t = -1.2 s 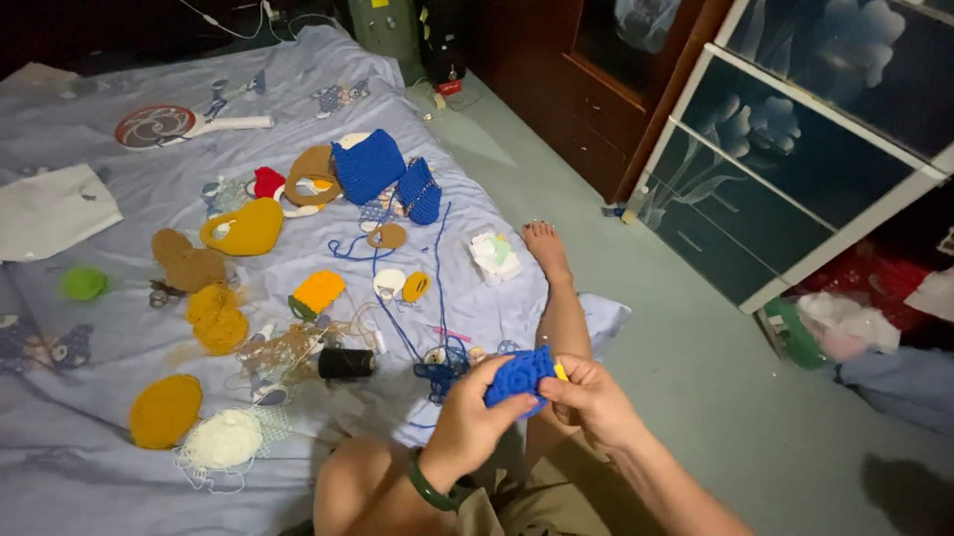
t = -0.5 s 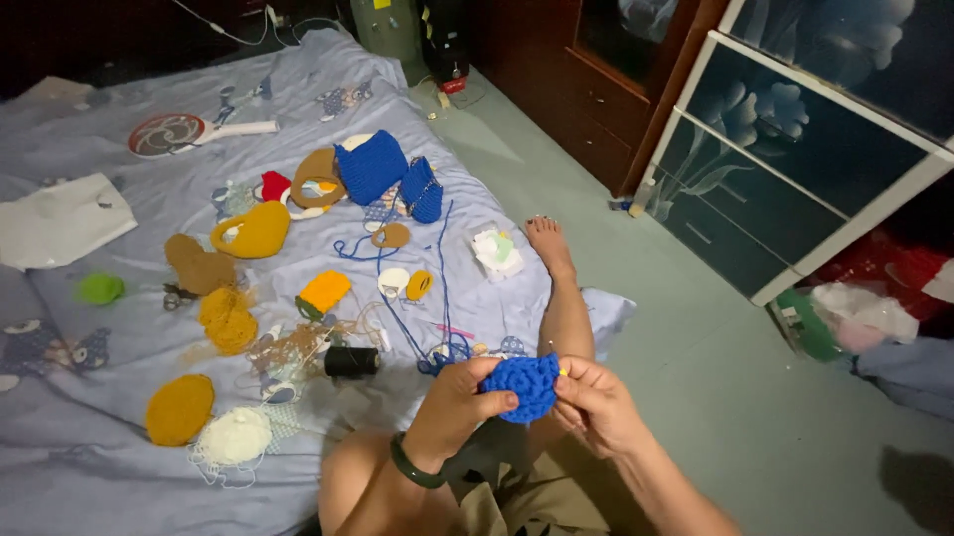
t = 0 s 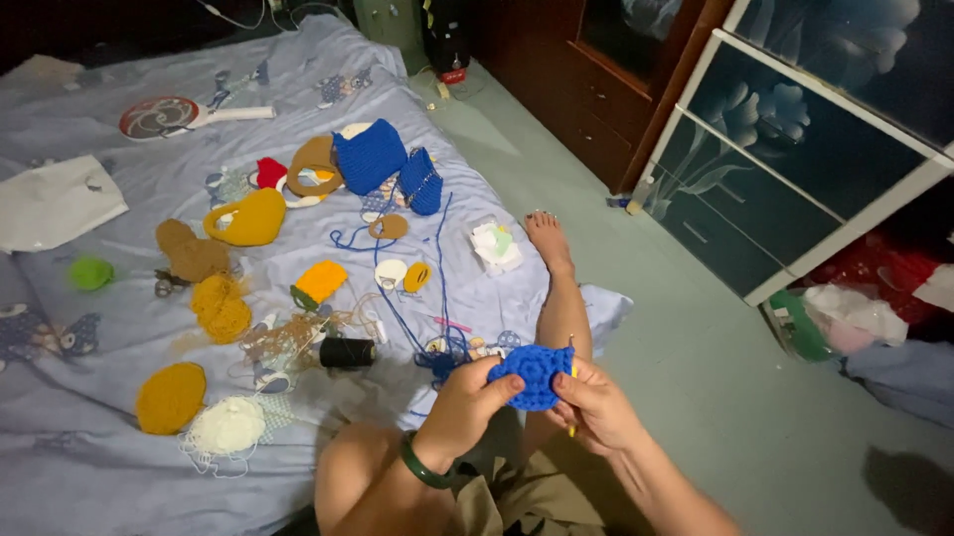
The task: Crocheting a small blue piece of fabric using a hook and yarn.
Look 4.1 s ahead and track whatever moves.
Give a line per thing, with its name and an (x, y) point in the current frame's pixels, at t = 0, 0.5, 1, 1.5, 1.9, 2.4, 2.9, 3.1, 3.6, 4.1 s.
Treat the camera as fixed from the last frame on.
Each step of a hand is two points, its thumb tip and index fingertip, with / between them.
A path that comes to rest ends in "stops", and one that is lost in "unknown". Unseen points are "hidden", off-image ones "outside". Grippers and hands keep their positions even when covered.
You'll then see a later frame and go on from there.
small round blue crochet piece: (532, 377) (535, 396) (526, 394) (522, 405) (516, 406) (519, 366) (506, 389) (504, 393) (517, 402) (512, 398)
yellow-handled crochet hook: (574, 387) (579, 389) (565, 391) (563, 389) (551, 390) (537, 375) (552, 377) (540, 379) (545, 381) (558, 377)
left hand: (524, 373)/(518, 392) (532, 407)/(495, 415) (543, 401)/(527, 334) (534, 407)/(526, 338) (525, 395)/(510, 394) (517, 375)/(515, 332) (511, 381)/(505, 331) (509, 382)/(519, 350) (521, 391)/(535, 358) (514, 388)/(521, 376)
right hand: (555, 376)/(562, 392) (559, 402)/(559, 403) (538, 404)/(560, 411) (567, 391)/(547, 367) (571, 404)/(550, 385) (547, 380)/(546, 392) (540, 382)/(531, 365) (574, 390)/(537, 372) (555, 394)/(528, 366) (562, 382)/(557, 375)

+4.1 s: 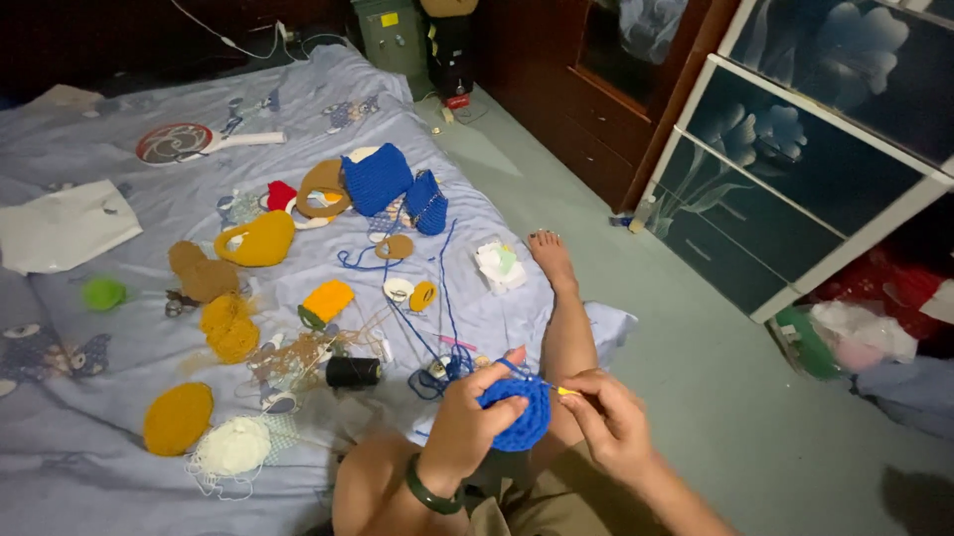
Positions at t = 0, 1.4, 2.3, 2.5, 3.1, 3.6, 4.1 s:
small round blue crochet piece: (519, 412) (525, 443) (533, 408) (527, 412) (530, 433) (535, 419) (547, 395)
yellow-handled crochet hook: (563, 392) (562, 417) (574, 395) (572, 397) (571, 414) (567, 408) (576, 416)
left hand: (520, 402)/(527, 391) (529, 405)/(512, 430) (538, 399)/(524, 402) (531, 400)/(513, 418) (536, 416)/(527, 426) (531, 413)/(538, 401) (544, 395)/(559, 368)
right hand: (567, 397)/(563, 390) (586, 419)/(557, 413) (562, 401)/(556, 387) (598, 407)/(552, 390) (582, 419)/(556, 406) (573, 412)/(542, 395) (568, 397)/(547, 387)

